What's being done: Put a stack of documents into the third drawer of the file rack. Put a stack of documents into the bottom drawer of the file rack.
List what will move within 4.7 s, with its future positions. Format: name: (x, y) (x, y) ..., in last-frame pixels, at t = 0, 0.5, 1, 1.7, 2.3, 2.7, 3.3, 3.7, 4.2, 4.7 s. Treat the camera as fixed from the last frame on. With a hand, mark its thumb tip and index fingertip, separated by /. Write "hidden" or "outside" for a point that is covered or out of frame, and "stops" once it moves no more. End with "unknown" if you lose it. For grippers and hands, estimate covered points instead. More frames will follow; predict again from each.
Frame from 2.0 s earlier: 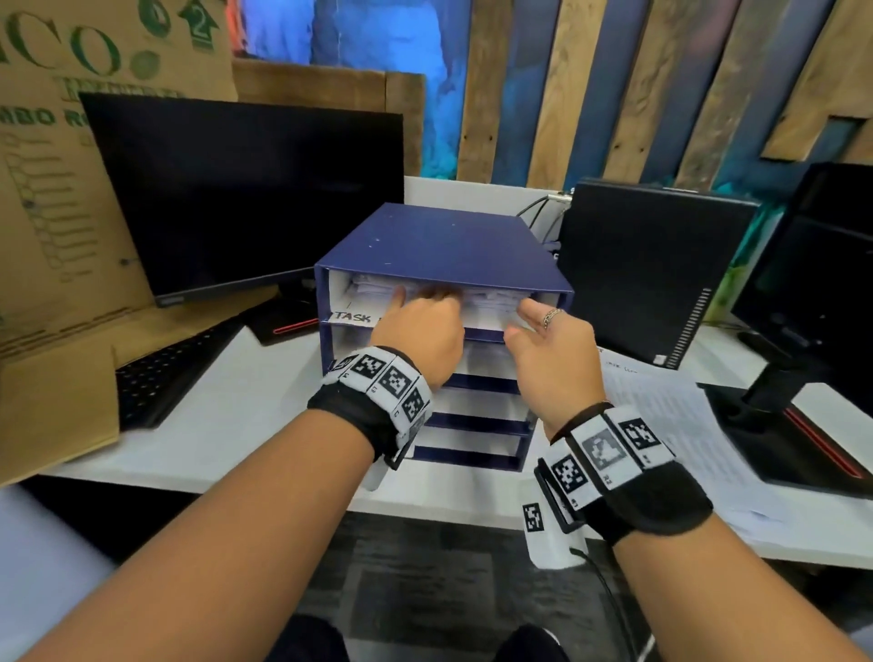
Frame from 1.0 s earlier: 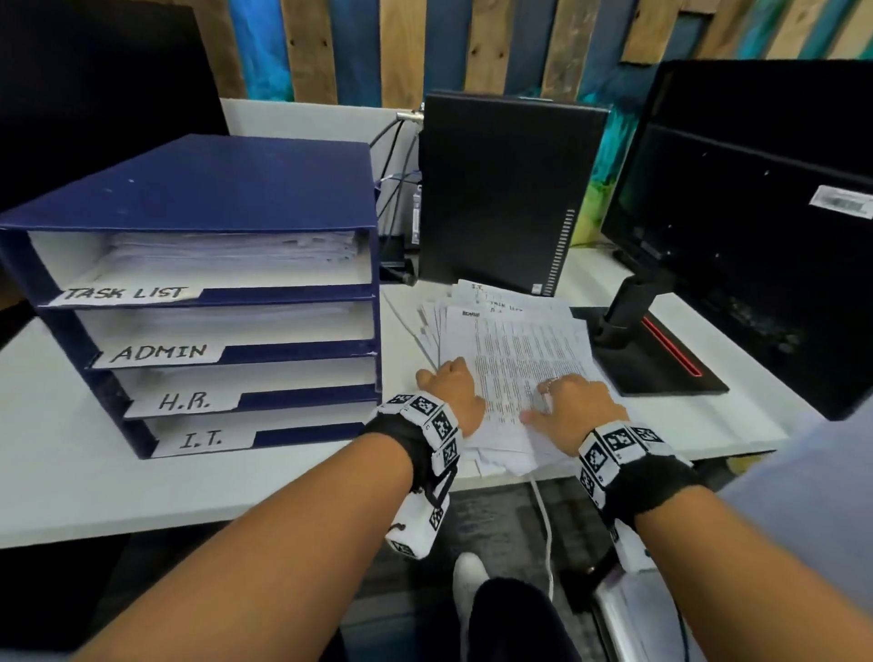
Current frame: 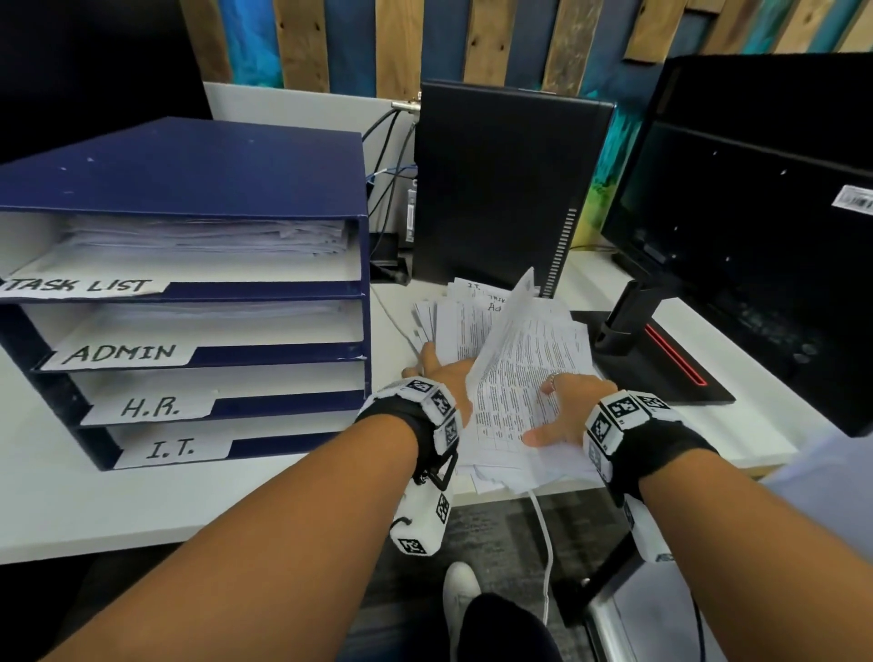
stack of printed documents headed Admin: (525, 375) (541, 373) (547, 369) (529, 385) (439, 513) (271, 570) (196, 365) (208, 317) (241, 320) (233, 310)
left hand: (458, 402)/(482, 365) (482, 383)/(488, 353) (498, 370)/(484, 300) (453, 392)/(449, 342) (343, 431)/(343, 457) (143, 460)/(166, 486) (61, 437)/(97, 425) (100, 329)/(108, 338) (159, 330)/(180, 316) (434, 397)/(462, 398)
right hand: (521, 440)/(544, 391) (521, 439)/(547, 397) (520, 433)/(544, 392) (576, 365)/(590, 347) (519, 477)/(515, 432) (374, 478)/(368, 456) (305, 346)/(304, 368) (303, 341)/(322, 326) (287, 347)/(307, 317) (495, 400)/(497, 390)

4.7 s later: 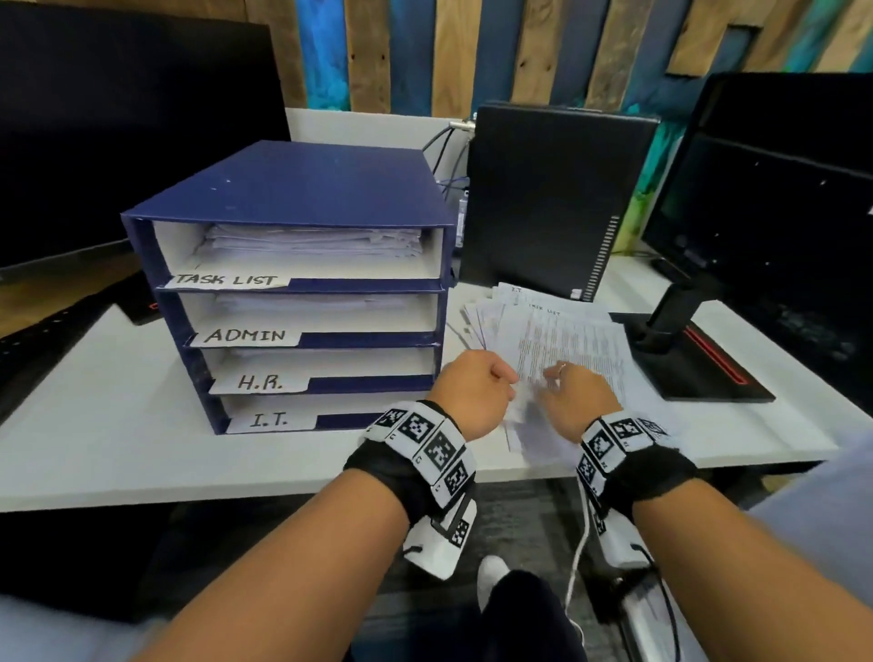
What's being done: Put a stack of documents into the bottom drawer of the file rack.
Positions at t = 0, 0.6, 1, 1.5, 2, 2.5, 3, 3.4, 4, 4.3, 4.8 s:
stack of printed documents headed Task List: (566, 362) (558, 392) (567, 407) (564, 410) (564, 385) (565, 428) (448, 482) (333, 409) (313, 299) (311, 262) (300, 240)
left hand: (493, 381)/(517, 383) (501, 370)/(476, 352) (504, 388)/(490, 377) (501, 365)/(484, 376) (509, 357)/(496, 347) (492, 371)/(489, 366) (352, 411)/(359, 438) (198, 313)/(209, 360) (195, 314)/(223, 322) (180, 257)/(200, 275) (294, 271)/(305, 264)
right hand: (543, 389)/(543, 380) (571, 439)/(579, 410) (598, 432)/(621, 404) (604, 433)/(605, 402) (605, 373)/(654, 350) (631, 382)/(627, 371) (539, 421)/(519, 427) (425, 396)/(410, 404) (406, 278)/(408, 302) (414, 298)/(427, 295) (383, 258)/(380, 238)

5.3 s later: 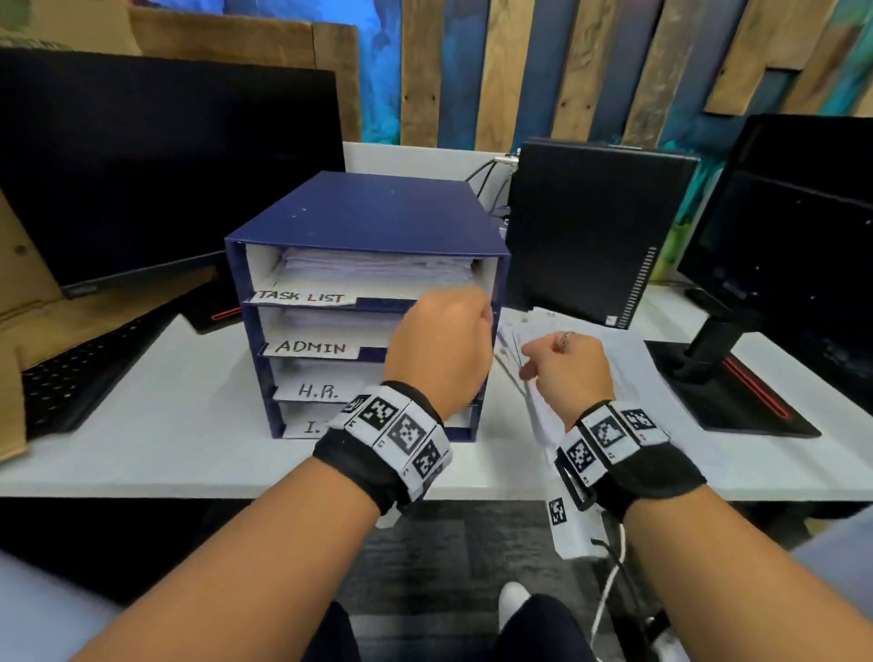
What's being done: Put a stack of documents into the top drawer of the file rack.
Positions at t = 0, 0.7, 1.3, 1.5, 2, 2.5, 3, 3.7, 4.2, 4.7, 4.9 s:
stack of printed documents marked H.R. in red: (621, 375) (606, 401) (619, 410) (631, 423) (629, 442) (617, 458) (613, 470) (431, 539) (382, 434) (381, 381) (380, 371)
left hand: (472, 315)/(482, 325) (554, 405)/(528, 378) (535, 379)/(534, 390) (540, 385)/(528, 404) (529, 413)/(531, 412) (552, 423)/(538, 424) (529, 429)/(523, 428) (331, 460)/(339, 499) (294, 435)/(300, 450) (312, 373)/(313, 389) (324, 376)/(321, 367)
right hand: (535, 348)/(522, 358) (622, 436)/(639, 426) (674, 436)/(689, 419) (690, 447)/(699, 438) (683, 457)/(703, 433) (685, 476)/(691, 444) (662, 483)/(660, 450) (487, 506)/(479, 483) (459, 432)/(450, 430) (452, 397)/(460, 389) (438, 385)/(436, 369)

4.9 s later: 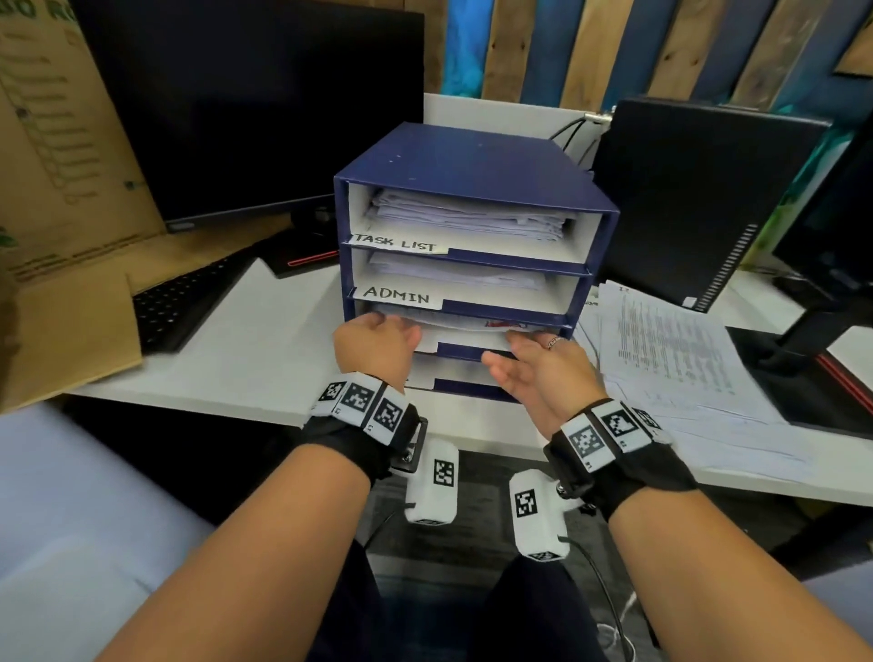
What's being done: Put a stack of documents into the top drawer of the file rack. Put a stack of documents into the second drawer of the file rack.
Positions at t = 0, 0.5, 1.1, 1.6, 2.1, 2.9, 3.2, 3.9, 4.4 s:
stack of printed documents headed I.T.: (671, 355) (671, 355) (671, 355) (674, 367) (663, 393) (681, 404) (686, 396) (700, 372) (589, 448)
loose pile of printed papers: (685, 389) (685, 389) (685, 389) (677, 392) (674, 425) (670, 413) stops
left hand: (400, 324)/(397, 316) (453, 349)/(470, 333) (619, 375)/(613, 353) (624, 360)/(591, 338) (598, 386)/(572, 375) (605, 400)/(585, 388) (588, 375)/(597, 382) (619, 369)/(630, 357) (506, 404)/(519, 412)
right hand: (512, 343)/(510, 328) (557, 369)/(546, 359) (664, 386)/(664, 391) (679, 395)/(718, 397) (702, 426)/(755, 429) (755, 430)/(771, 424) (779, 425)/(775, 419) (762, 391)/(781, 371) (663, 459)/(661, 432)

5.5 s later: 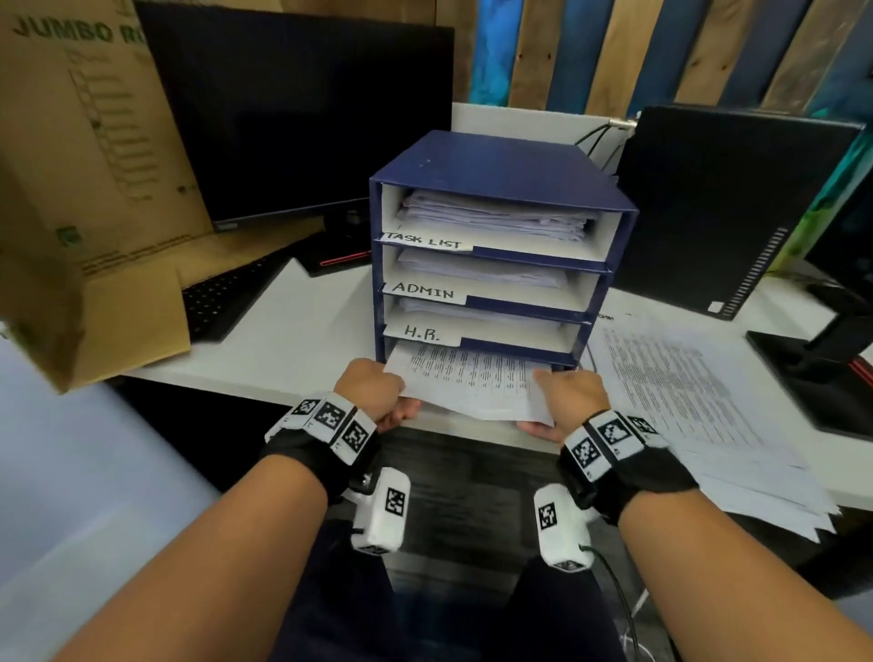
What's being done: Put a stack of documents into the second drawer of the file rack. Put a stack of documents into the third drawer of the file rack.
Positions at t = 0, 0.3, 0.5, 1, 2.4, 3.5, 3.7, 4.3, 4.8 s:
printed documents headed Admin: (675, 389) (675, 389) (675, 389) (675, 389) (707, 375) (482, 326) (474, 288) (485, 277) (488, 272)
left hand: (398, 385)/(405, 392) (416, 334)/(398, 348) (437, 354)/(419, 355) (496, 375)/(513, 376) (641, 363)/(643, 349) (395, 290)/(394, 317) (399, 308)/(404, 316) (439, 267)/(447, 270) (560, 338)/(586, 354)
right hand: (529, 376)/(531, 386) (526, 390)/(535, 377) (515, 385)/(525, 365) (594, 384)/(585, 387) (752, 403)/(817, 386) (566, 370)/(556, 367) (557, 298)/(554, 306) (511, 305)/(521, 304) (635, 354)/(625, 346)

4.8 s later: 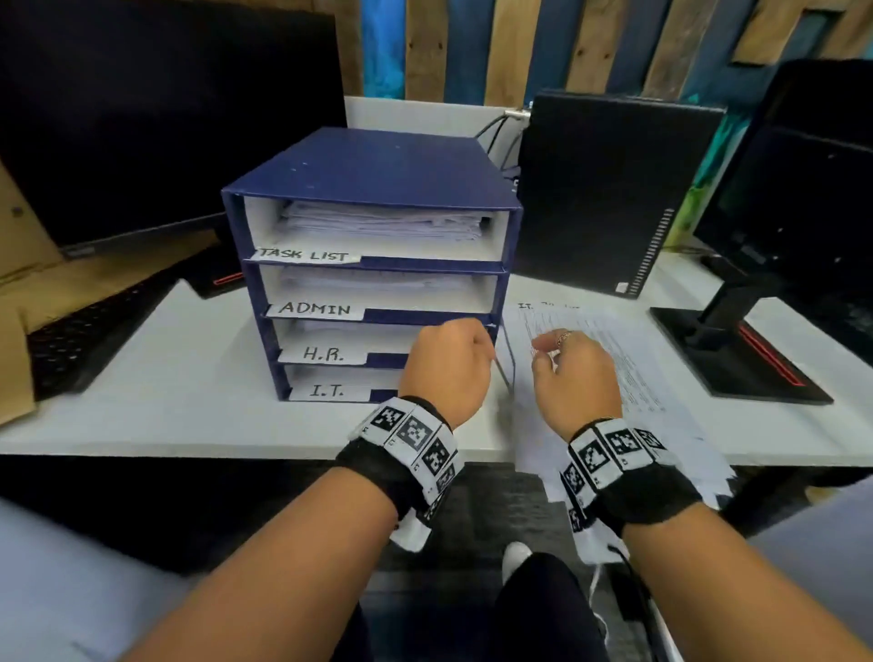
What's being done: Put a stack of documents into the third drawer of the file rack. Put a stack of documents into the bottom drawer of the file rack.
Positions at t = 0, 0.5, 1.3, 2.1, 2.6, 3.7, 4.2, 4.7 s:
printed documents headed I.T.: (607, 366) (607, 366) (633, 380) (497, 492) (365, 494) (362, 382) hidden hidden
left hand: (466, 345)/(492, 359) (552, 390)/(533, 379) (558, 363)/(547, 360) (402, 422)/(414, 428) (301, 411)/(303, 439) (323, 359)/(325, 366) (364, 386)/(366, 377) (548, 384)/(542, 372)
right hand: (543, 351)/(534, 343) (597, 415)/(615, 407) (595, 419)/(615, 409) (537, 435)/(536, 418) (455, 497)/(446, 499) (422, 383)/(423, 374) (460, 392)/(458, 384) (608, 415)/(615, 400)

